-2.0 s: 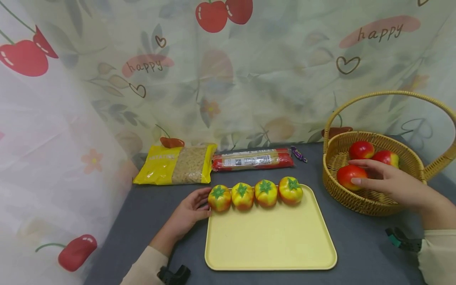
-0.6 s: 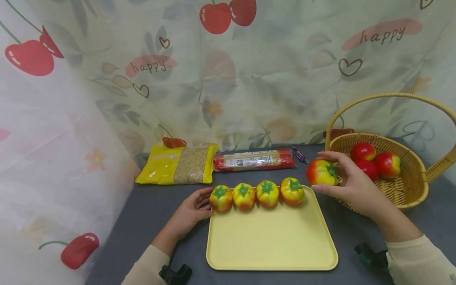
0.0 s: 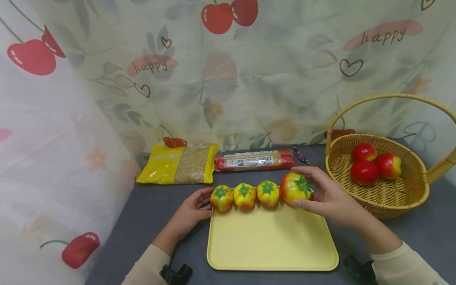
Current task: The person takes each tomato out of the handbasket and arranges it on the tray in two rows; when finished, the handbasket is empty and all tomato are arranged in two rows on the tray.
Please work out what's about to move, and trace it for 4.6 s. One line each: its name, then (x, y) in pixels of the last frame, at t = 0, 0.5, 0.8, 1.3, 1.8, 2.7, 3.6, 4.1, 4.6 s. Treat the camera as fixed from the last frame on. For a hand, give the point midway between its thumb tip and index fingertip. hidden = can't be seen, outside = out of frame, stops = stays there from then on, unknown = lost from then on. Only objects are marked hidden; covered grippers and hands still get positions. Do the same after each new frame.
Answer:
red and yellow tomato: (295, 188) (268, 212) (253, 225) (234, 229) (222, 230) stops
right hand: (289, 185) (264, 207) (249, 219) (230, 225) (218, 226) (217, 223) (260, 194) (299, 168) (340, 149)

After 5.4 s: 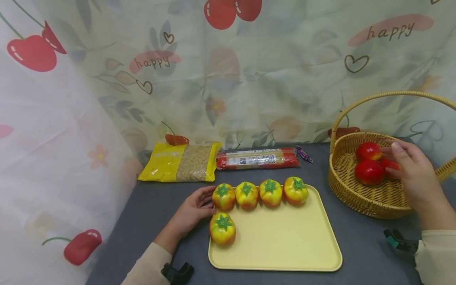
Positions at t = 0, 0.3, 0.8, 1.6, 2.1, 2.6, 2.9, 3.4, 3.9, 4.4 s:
red and yellow tomato: (370, 173) (370, 173) (368, 175) (367, 170) (369, 162) (350, 161) (334, 167) (313, 178) (287, 193) (266, 211)
right hand: (382, 145) (370, 150) (357, 167) (357, 162) (355, 155) (338, 156) (324, 158) (302, 173) (278, 190) (260, 207)

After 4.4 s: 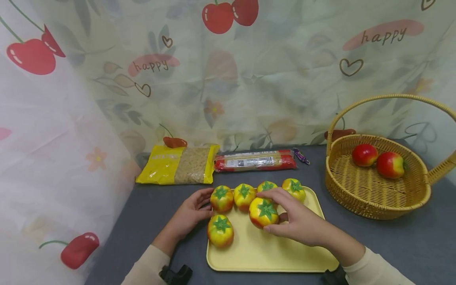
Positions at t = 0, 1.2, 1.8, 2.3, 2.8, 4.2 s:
red and yellow tomato: (264, 212) (248, 227) stops
right hand: (258, 208) (245, 223) (246, 219) (257, 201) (276, 181) (362, 137)

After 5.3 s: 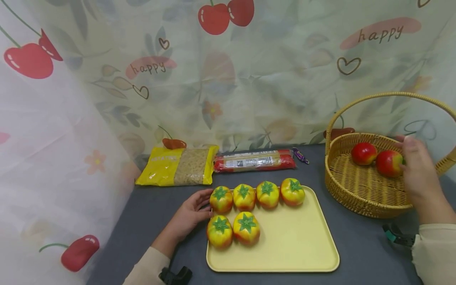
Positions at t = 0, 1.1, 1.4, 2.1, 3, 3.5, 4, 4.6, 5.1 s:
red and yellow tomato: (390, 163) (388, 161) (382, 162) (361, 173) (352, 161) (321, 166) (294, 185) (280, 207) (275, 216)
right hand: (394, 138) (372, 151) (367, 158) (352, 168) (341, 158) (313, 163) (287, 182) (274, 204) (269, 214)

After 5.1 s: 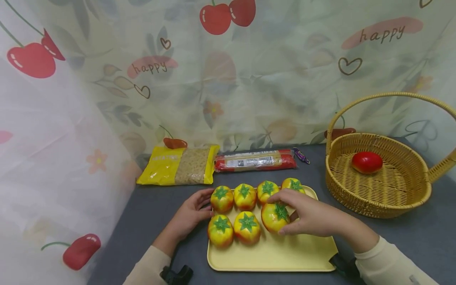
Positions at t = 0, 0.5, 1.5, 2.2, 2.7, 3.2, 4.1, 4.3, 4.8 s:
red and yellow tomato: (367, 162) (367, 162) (367, 162) (367, 162) (367, 162) (367, 162) (366, 158) (361, 162) (361, 151)
right hand: (270, 214) (268, 221) (279, 188) (339, 141) (365, 123) (364, 116) (354, 138) (349, 157) (352, 145)

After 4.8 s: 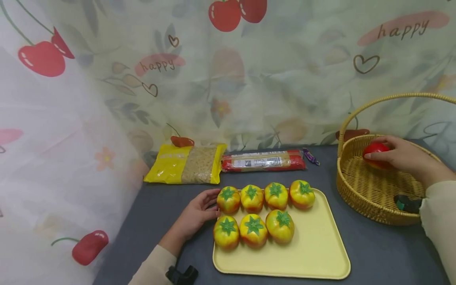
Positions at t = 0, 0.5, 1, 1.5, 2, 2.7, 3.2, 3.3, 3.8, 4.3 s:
red and yellow tomato: (378, 155) (374, 143) (364, 151) (353, 173) (345, 182) (315, 207) (314, 219) (313, 221) (310, 224) (309, 223)
right hand: (365, 147) (361, 141) (348, 150) (344, 162) (337, 172) (309, 200) (308, 213) (308, 215) (305, 220) (305, 218)

